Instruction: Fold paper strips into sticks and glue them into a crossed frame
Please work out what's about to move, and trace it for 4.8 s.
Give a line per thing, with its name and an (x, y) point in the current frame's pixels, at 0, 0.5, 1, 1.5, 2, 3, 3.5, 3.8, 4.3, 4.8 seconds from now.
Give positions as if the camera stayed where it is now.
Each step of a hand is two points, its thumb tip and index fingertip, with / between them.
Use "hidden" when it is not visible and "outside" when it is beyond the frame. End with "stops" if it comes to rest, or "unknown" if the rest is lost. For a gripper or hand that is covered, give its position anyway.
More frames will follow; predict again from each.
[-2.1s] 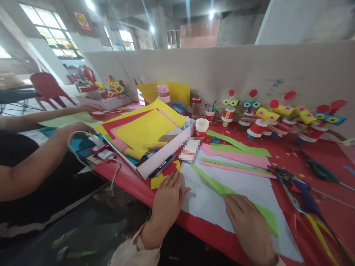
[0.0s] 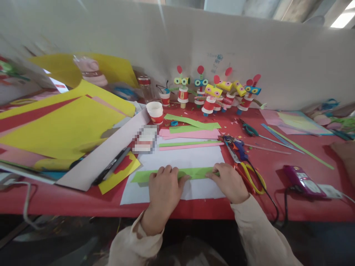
green paper strip: (179, 174) (178, 174) (177, 175) (177, 175) (179, 176) (181, 175) (190, 168) (182, 185) (174, 176) (162, 178)
left hand: (185, 176)/(176, 178) (186, 175)/(176, 178) (166, 178)/(160, 182) (144, 179)/(138, 186) (140, 182)/(142, 177) (186, 201)/(187, 183) (184, 207)/(185, 196) (181, 197)/(184, 191) (173, 170)/(173, 177) (184, 185)/(186, 186)
right hand: (209, 173)/(214, 177) (216, 174)/(211, 173) (185, 198)/(185, 178) (184, 199)/(185, 178) (184, 198)/(185, 178) (211, 191)/(215, 175) (207, 184)/(213, 186) (188, 217)/(190, 203) (205, 170)/(206, 159) (203, 179)/(194, 174)

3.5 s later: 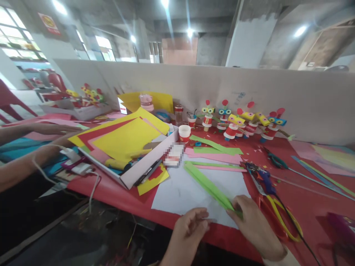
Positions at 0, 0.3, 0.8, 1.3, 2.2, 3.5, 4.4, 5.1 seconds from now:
green paper strip: (212, 188) (206, 202) (198, 192) (187, 192) (185, 190) (193, 193) stops
left hand: (209, 223)/(208, 214) (207, 210)/(208, 208) (198, 186)/(197, 193) (207, 204)/(208, 206) (205, 193)/(206, 196) (200, 195)/(201, 197) (176, 193)/(172, 197) (155, 192)/(158, 184)
right hand: (229, 209)/(235, 212) (210, 237)/(212, 224) (228, 192)/(229, 182) (225, 203)/(216, 195) (223, 195)/(226, 197) (211, 211)/(209, 191) (208, 212)/(208, 192) (208, 212)/(208, 192)

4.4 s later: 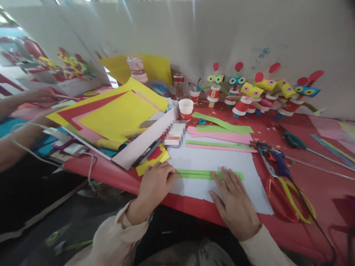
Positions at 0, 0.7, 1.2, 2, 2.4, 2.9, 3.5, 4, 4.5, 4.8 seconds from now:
green paper strip: (195, 174) (197, 175) (201, 175) (200, 175) (190, 183) (189, 129) (188, 131) (184, 131) stops
left hand: (177, 175)/(173, 178) (153, 174)/(157, 166) (204, 200)/(200, 174) (186, 188)/(183, 169) (212, 179)/(220, 177) (223, 142)/(219, 150) (212, 137)/(211, 138) (212, 136)/(210, 136) (214, 137)/(211, 140) (210, 135)/(208, 138)
right hand: (212, 193)/(212, 174) (212, 194)/(213, 174) (212, 193)/(211, 175) (230, 175)/(230, 174) (228, 175)/(227, 175) (222, 141)/(220, 141) (220, 144)/(219, 138) (220, 143)/(217, 144) (219, 142)/(218, 141) (219, 143)/(217, 147)

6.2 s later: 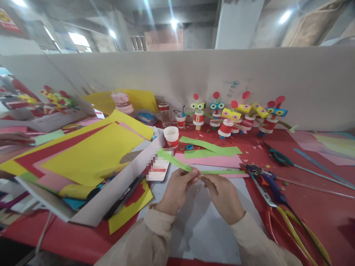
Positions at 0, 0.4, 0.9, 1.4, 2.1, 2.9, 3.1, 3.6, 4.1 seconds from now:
green paper strip: (195, 173) (196, 173) (197, 180) (199, 177) (198, 180) (191, 195) (189, 205) stops
right hand: (206, 179)/(200, 181) (208, 179)/(202, 181) (204, 184)/(198, 178) (211, 181)/(203, 179) (201, 184)/(201, 191) (206, 195)/(202, 199) (200, 205)/(196, 205) (197, 203)/(194, 205) (197, 203)/(192, 206)

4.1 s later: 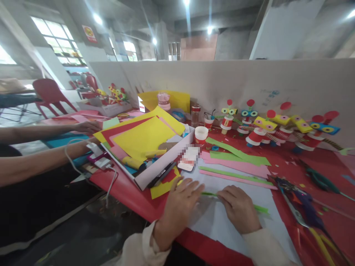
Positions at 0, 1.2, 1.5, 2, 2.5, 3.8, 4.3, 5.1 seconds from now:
green paper strip: (215, 195) (208, 197) (201, 197) (201, 189) (184, 188) (210, 201) (208, 193) (207, 190)
left hand: (198, 194)/(203, 189) (196, 196)/(199, 200) (194, 199)/(199, 199) (205, 195)/(212, 193) (185, 192)/(189, 187) (223, 206)/(223, 205) (215, 193)/(214, 197) (200, 191)/(208, 181)
right hand: (223, 196)/(217, 197) (240, 203)/(232, 202) (250, 204)/(239, 199) (250, 198)/(249, 190) (224, 217)/(229, 202) (238, 215)/(231, 204) (235, 198)/(229, 195) (232, 197)/(227, 195)

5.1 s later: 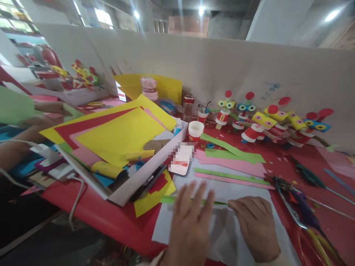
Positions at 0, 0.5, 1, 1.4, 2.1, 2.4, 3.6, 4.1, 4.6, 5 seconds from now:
green paper strip: (206, 202) (195, 203) (198, 203) (202, 208) (197, 206) (199, 207) (197, 208) (198, 205) (197, 208) (223, 180)
blue hot glue gun: (297, 199) (297, 199) (297, 199) (295, 198) (297, 210) (270, 224) (270, 216) (291, 208) (308, 201) (308, 207)
left hand: (200, 208)/(209, 194) (208, 208)/(215, 202) (206, 201)/(216, 192) (214, 205)/(223, 200) (212, 201)/(216, 200) (210, 204)/(218, 204) (212, 202)/(217, 203) (213, 204)/(217, 205) (213, 201)/(215, 206) (226, 177)/(231, 184)
right hand: (235, 209)/(228, 205) (247, 206)/(242, 202) (293, 230)/(284, 224) (307, 213)/(307, 212) (282, 224)/(275, 208) (273, 235)/(258, 236) (265, 221)/(258, 217) unknown

